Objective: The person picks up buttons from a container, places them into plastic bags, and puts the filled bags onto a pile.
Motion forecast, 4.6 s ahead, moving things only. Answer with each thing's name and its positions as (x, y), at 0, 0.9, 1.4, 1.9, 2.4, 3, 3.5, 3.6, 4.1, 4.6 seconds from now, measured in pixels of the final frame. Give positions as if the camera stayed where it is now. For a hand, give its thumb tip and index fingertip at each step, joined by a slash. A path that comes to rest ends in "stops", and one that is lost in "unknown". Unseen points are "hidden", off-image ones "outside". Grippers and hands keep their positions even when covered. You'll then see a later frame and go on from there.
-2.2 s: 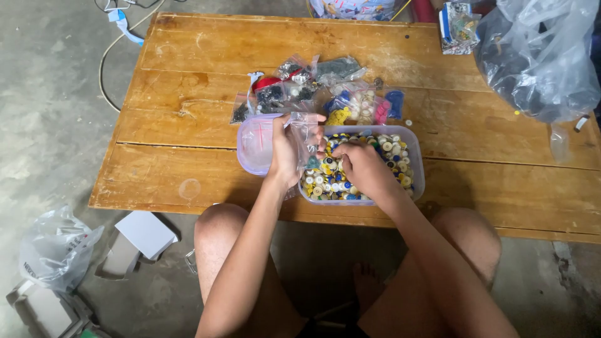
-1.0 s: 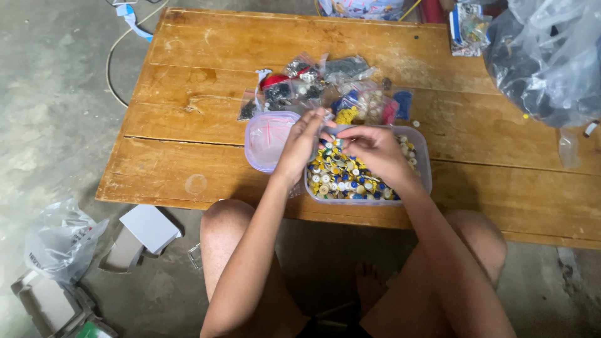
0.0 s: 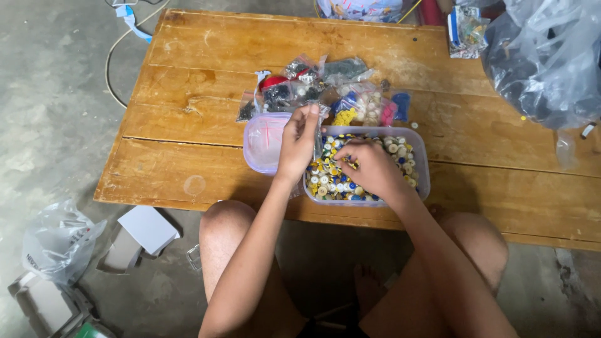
small clear zip bag: (318, 134) (330, 137) (339, 138) (324, 133) (327, 134) (340, 139) (341, 138) (340, 138) (327, 132) (319, 132)
small grey-green button: hidden (347, 134) (359, 126) hidden hidden hidden hidden hidden hidden hidden
left hand: (314, 106)/(322, 109) (342, 123)/(338, 119) (354, 133)/(351, 123) (317, 108)/(334, 121) (320, 110)/(335, 121) (357, 139)/(353, 126) (356, 138)/(353, 126) (356, 139)/(353, 126) (319, 103)/(343, 114) (305, 109)/(333, 117)
right hand: (342, 161)/(335, 160) (346, 139)/(346, 131) (363, 128)/(359, 119) (348, 165)/(342, 160) (344, 161)/(340, 155) (358, 133)/(356, 122) (362, 131)/(358, 123) (362, 130)/(359, 124) (373, 138)/(365, 132) (342, 164)/(342, 164)

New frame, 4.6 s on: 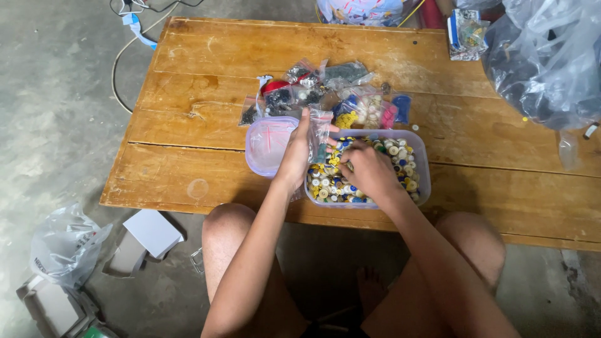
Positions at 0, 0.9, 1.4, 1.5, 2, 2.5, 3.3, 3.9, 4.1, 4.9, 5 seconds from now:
small clear zip bag: (318, 136) (333, 141) (332, 141) (326, 137) (326, 137) (329, 139) (336, 141) (344, 146) (344, 147) (337, 149) (339, 150)
left hand: (304, 113)/(332, 121) (351, 144)/(343, 125) (336, 120)/(340, 119) (323, 112)/(335, 117) (320, 112)/(337, 121) (325, 115)/(337, 123) (340, 123)/(345, 123) (353, 131)/(356, 131) (352, 133)/(355, 132) (344, 124)/(356, 133) (346, 127)/(356, 135)
right hand: (342, 167)/(342, 167) (366, 130)/(366, 127) (372, 135)/(365, 128) (375, 148)/(374, 135) (355, 176)/(353, 172) (363, 167)/(357, 162) (359, 147)/(354, 141) (369, 133)/(355, 127) (365, 132)/(351, 126) (354, 144)/(356, 139) (351, 142)/(355, 140)

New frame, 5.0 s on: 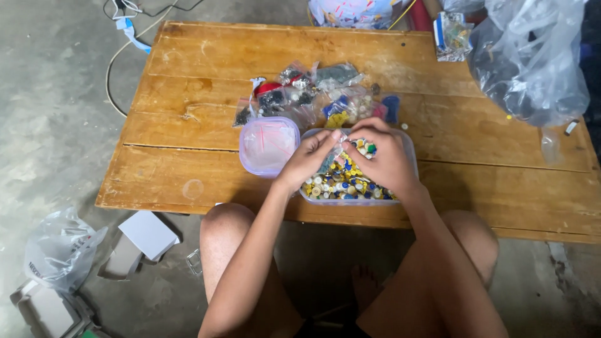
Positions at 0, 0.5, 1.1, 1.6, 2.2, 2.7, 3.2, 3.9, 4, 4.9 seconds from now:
small clear zip bag: (332, 152) (345, 148) (341, 122) (349, 104) (346, 123) (355, 114) (348, 136) (346, 148) (345, 148) (340, 125)
left hand: (340, 130)/(350, 138) (354, 175)/(342, 137) (357, 135)/(339, 117) (366, 100)/(362, 95) (357, 122)/(351, 118) (369, 114)/(367, 113) (363, 139)/(356, 131) (358, 160)/(356, 141) (361, 164)/(358, 144) (352, 124)/(345, 123)
right hand: (345, 144)/(348, 143) (353, 141)/(353, 140) (368, 110)/(369, 115) (344, 179)/(356, 189) (369, 185)/(384, 189) (349, 185)/(343, 175) (369, 199)/(367, 195) (378, 161)/(375, 164) (382, 158)/(379, 159) (364, 144)/(361, 143)

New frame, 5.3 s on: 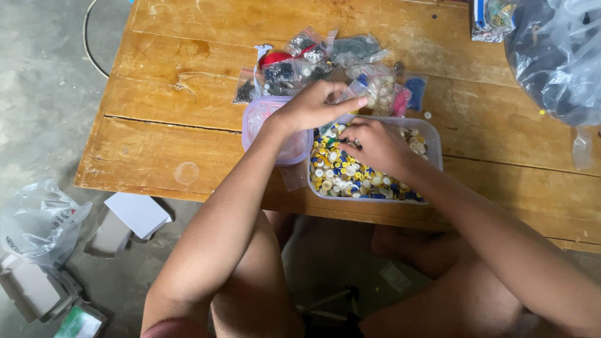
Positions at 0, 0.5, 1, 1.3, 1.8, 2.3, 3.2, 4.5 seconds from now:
small clear zip bag: (346, 103) (346, 109) (361, 119) (352, 102) (345, 105) (345, 110) (352, 110) (352, 100)
small grey-green button: hidden (355, 148) (375, 115) hidden hidden hidden hidden hidden
left hand: (361, 101)/(354, 99) (365, 114)/(353, 104) (375, 139)/(370, 115) (366, 109)/(357, 98) (362, 108)/(352, 99) (364, 116)/(352, 103) (370, 119)/(362, 106) (366, 86)/(362, 103)
right hand: (342, 147)/(341, 140) (355, 151)/(359, 143) (377, 117)/(376, 112) (379, 119)/(377, 112) (346, 157)/(346, 156) (369, 144)/(372, 136) (394, 115)/(394, 110) (385, 141)/(375, 137)

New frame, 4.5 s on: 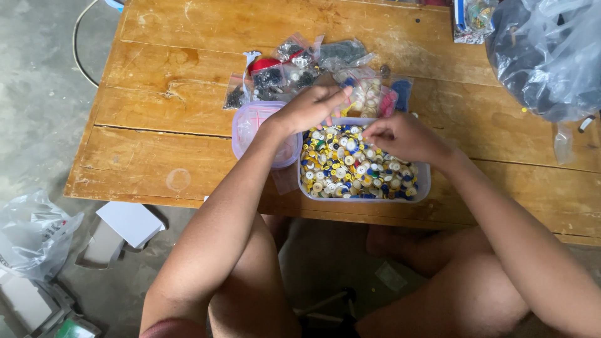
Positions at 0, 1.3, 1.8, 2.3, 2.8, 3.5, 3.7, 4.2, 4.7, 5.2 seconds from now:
right hand: (372, 140)/(362, 136) (360, 157)/(357, 153) (381, 153)/(380, 140) (361, 160)/(374, 162) (364, 137)/(353, 134) (354, 169)/(372, 175) (347, 153)/(349, 148) (336, 188)/(315, 167) (370, 159)/(353, 157) (341, 171)/(334, 166)

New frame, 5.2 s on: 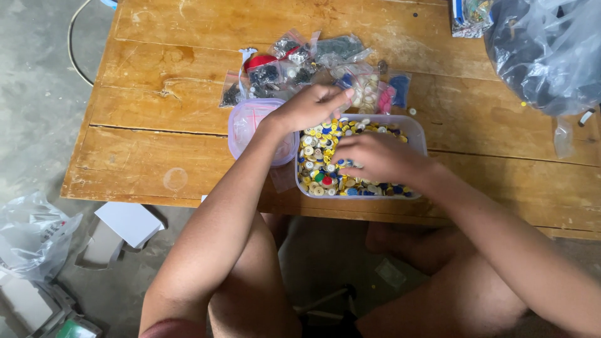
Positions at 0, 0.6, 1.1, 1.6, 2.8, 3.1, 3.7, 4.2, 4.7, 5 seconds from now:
small clear zip bag: (338, 103) (334, 103) (337, 104) (337, 103) (336, 104) (337, 105) (336, 108) (342, 112) (348, 114) (344, 107)
small grey-green button: hidden hidden hidden hidden hidden hidden (358, 137) (361, 128) (363, 106) hidden
left hand: (353, 89)/(349, 104) (347, 92)/(344, 106) (352, 93)/(348, 106) (350, 93)/(345, 108) (348, 92)/(345, 106) (348, 95)/(344, 108) (348, 101)/(343, 111) (355, 114)/(350, 109) (361, 122)/(363, 103) (354, 79)/(359, 89)
right hand: (339, 169)/(332, 164) (365, 158)/(365, 157) (351, 163)/(354, 165) (337, 168)/(339, 169) (329, 165)/(327, 167) (326, 167)/(329, 169) (361, 144)/(357, 138) (367, 134)/(362, 127) (371, 111)/(363, 106) (380, 99)/(376, 98)

